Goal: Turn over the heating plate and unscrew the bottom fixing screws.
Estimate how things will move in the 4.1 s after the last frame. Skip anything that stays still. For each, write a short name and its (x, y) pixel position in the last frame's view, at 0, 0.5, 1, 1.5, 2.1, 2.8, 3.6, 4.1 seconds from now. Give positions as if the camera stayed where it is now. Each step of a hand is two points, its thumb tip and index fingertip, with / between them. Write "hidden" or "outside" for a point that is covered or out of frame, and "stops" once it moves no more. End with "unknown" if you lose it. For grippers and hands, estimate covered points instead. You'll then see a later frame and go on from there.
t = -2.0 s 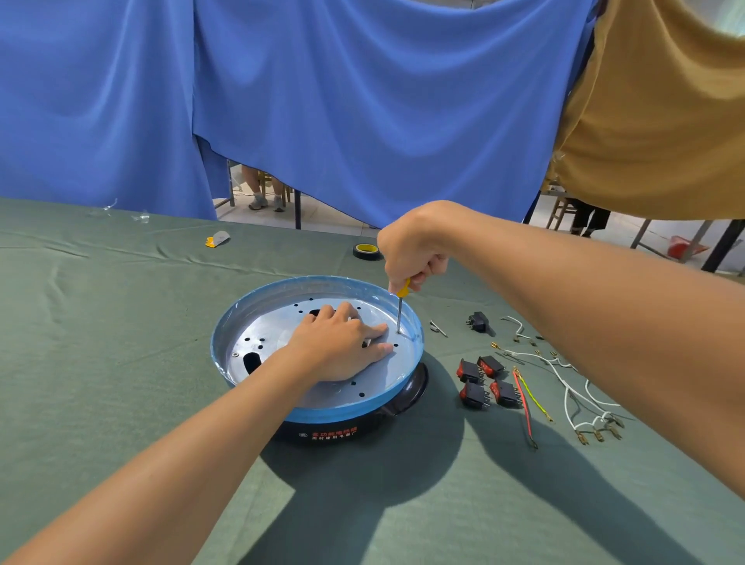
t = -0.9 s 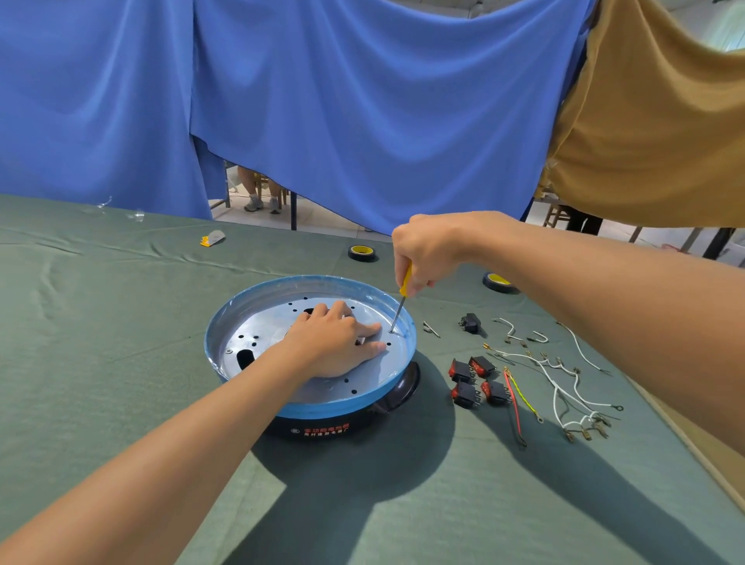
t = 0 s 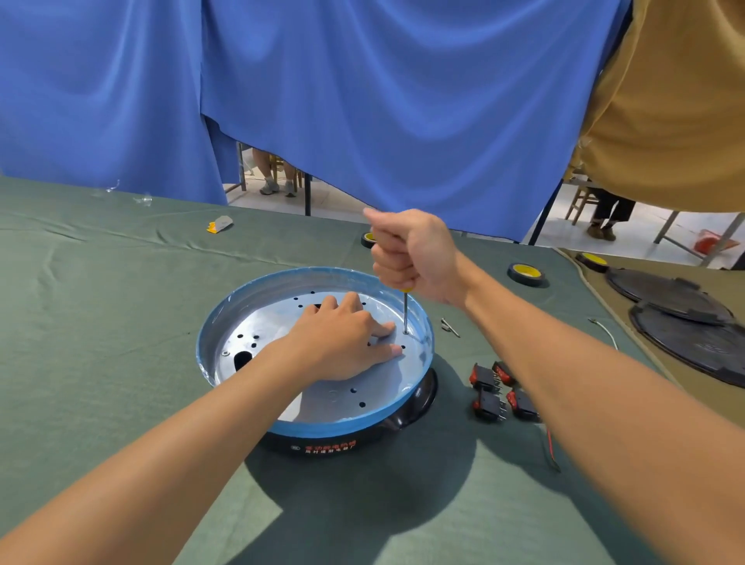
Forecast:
yellow-handled screwdriver: (406, 289) (413, 281) (421, 276) (416, 281) (419, 283) (422, 286) (416, 285) (412, 284)
left hand: (402, 345)/(394, 327) (401, 345)/(393, 324) (403, 334)/(399, 321) (381, 317)/(398, 317) (378, 315)/(386, 314) stops
right hand: (368, 214)/(413, 239) (407, 192)/(422, 258) (437, 182)/(422, 247) (400, 227)/(421, 259) (416, 286)/(415, 279) (418, 289)/(416, 286) (407, 268)/(412, 268) (385, 261)/(417, 264)

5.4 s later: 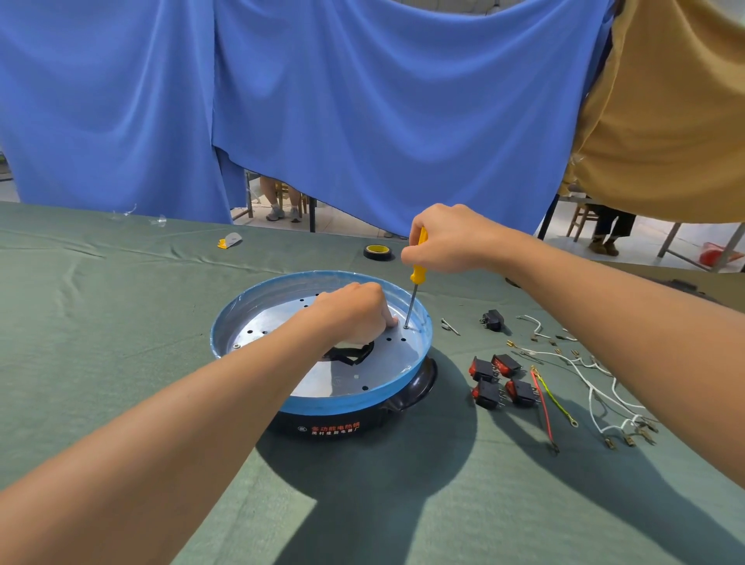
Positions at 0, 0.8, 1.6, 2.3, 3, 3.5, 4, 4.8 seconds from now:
right hand: (400, 253)/(418, 255) (394, 242)/(436, 250) (396, 253)/(433, 259) (394, 248)/(424, 258) (402, 250)/(419, 255) stops

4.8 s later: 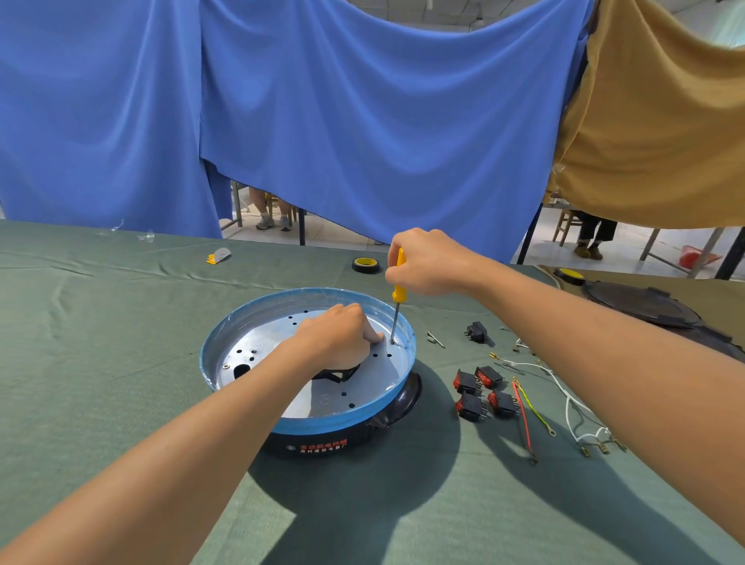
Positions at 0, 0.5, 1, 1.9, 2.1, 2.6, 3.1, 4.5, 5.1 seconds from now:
yellow-handled screwdriver: (399, 295) (401, 295) (402, 295) (403, 295) (401, 295) (409, 296) (402, 297) (421, 285) (429, 289)
left hand: (361, 329)/(383, 335) (360, 326)/(368, 342) (362, 328)/(368, 342) (386, 334)/(394, 331) (388, 339)/(392, 339) (391, 338)/(394, 336) (386, 339)/(395, 338) (404, 327)/(379, 336) (391, 334)/(397, 337)
right hand: (393, 271)/(400, 268) (381, 269)/(408, 276) (389, 267)/(410, 275) (403, 278)/(397, 268) (397, 283)/(384, 267) (400, 279)/(402, 273) (399, 280)/(399, 277) (415, 267)/(418, 265) (422, 272)/(428, 273)

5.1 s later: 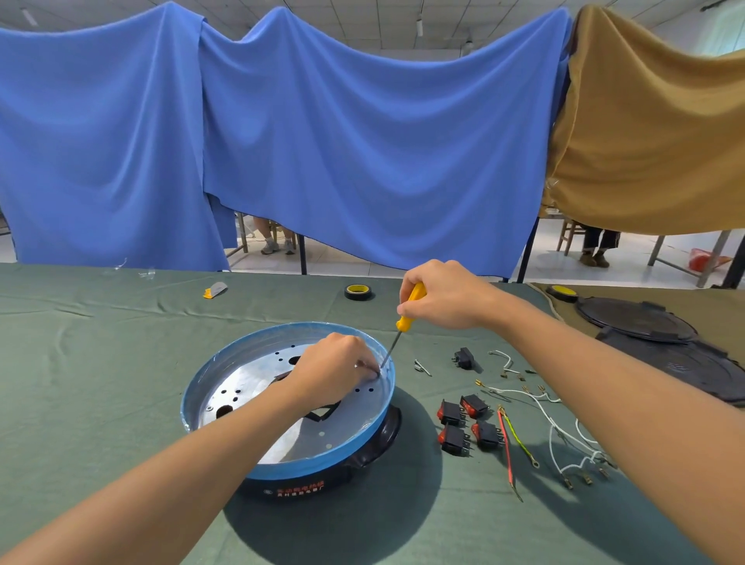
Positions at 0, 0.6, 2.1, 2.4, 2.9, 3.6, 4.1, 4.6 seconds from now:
blue-rimmed round heating plate base: (287, 403) (287, 403) (287, 403) (287, 403) (288, 404) (259, 381) (241, 413) (239, 411)
yellow-handled screwdriver: (404, 324) (410, 316) (421, 333) (414, 353) (439, 378) (389, 359) (401, 417) (374, 370)
long metal screw: (380, 370) hidden (398, 342) hidden hidden hidden hidden hidden
left hand: (374, 367)/(381, 369) (380, 361)/(367, 369) (356, 330)/(344, 333) (345, 344)/(334, 354) (342, 343)/(333, 349) (316, 324)/(276, 332) (310, 374)/(266, 354) (316, 373)/(285, 351)
right hand: (397, 307)/(402, 309) (406, 299)/(413, 301) (411, 344)/(422, 351) (412, 364)/(423, 363) (390, 336)/(406, 366) (329, 321)/(343, 322) (332, 395)/(352, 411) (365, 390)/(372, 385)

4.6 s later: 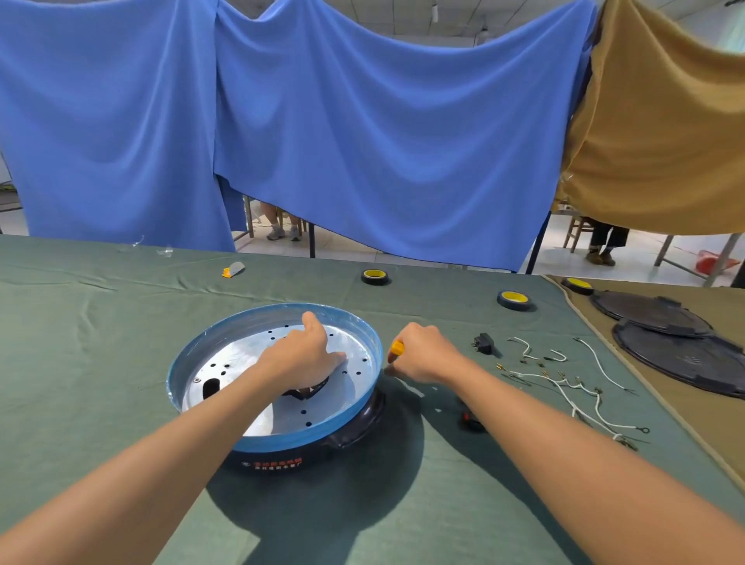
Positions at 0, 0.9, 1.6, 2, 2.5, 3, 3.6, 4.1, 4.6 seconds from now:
blue-rimmed round heating plate base: (275, 381) (296, 375) (296, 374) (293, 375) (295, 376) (289, 386) (292, 385) (296, 400) (296, 401)
yellow-handled screwdriver: (398, 350) (417, 339) (459, 404) (431, 441) (443, 415) (445, 400) (434, 376) (403, 340) (404, 280)
left hand: (343, 349)/(313, 328) (359, 348)/(330, 331) (342, 350)/(314, 369) (343, 363)/(314, 387) (347, 357)/(325, 381) (350, 356)/(334, 373) (331, 344)/(319, 357) (337, 349)/(325, 361) (362, 347)/(358, 345)
right hand: (389, 368)/(396, 364) (422, 347)/(423, 353) (403, 353)/(412, 380) (371, 381)/(385, 398) (376, 369)/(402, 380) (388, 363)/(406, 364) (398, 360)/(405, 364) (388, 345)/(401, 351) (388, 243)/(395, 253)

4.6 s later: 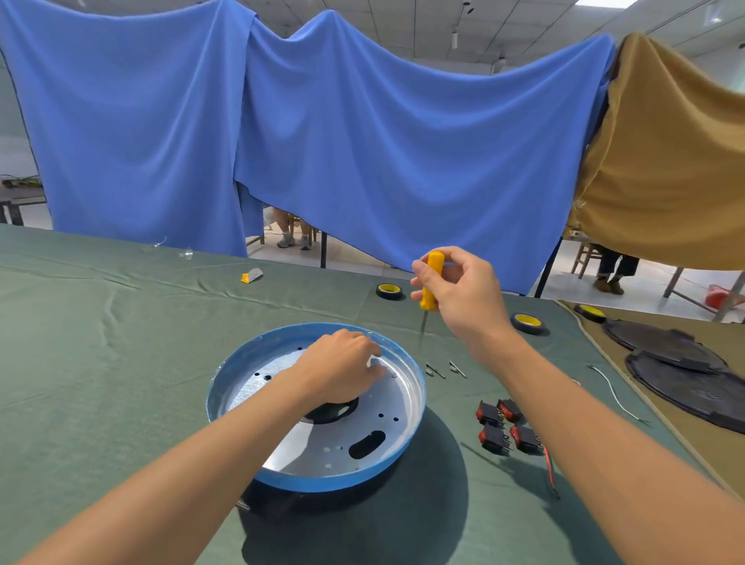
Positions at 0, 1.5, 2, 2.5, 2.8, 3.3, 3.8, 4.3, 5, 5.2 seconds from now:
yellow-handled screwdriver: (430, 297) (410, 325) (407, 326) (402, 329) (402, 330) (409, 333) (414, 339) (410, 333) stops
left hand: (382, 360)/(377, 357) (388, 369)/(384, 375) (387, 369)/(384, 375) (387, 369)/(384, 375) (387, 367)/(381, 374) (386, 368)/(385, 377) (387, 370)/(389, 375) (386, 369)/(389, 375) (387, 370)/(390, 376) (387, 370)/(385, 379)
right hand: (416, 261)/(421, 271) (401, 289)/(407, 292) (389, 295)/(419, 294) (399, 329)/(405, 321) (387, 338)/(400, 326) (403, 335)/(413, 329) (410, 324)/(428, 332) (376, 309)/(422, 329) (393, 317)/(421, 326) (399, 331)/(413, 330)

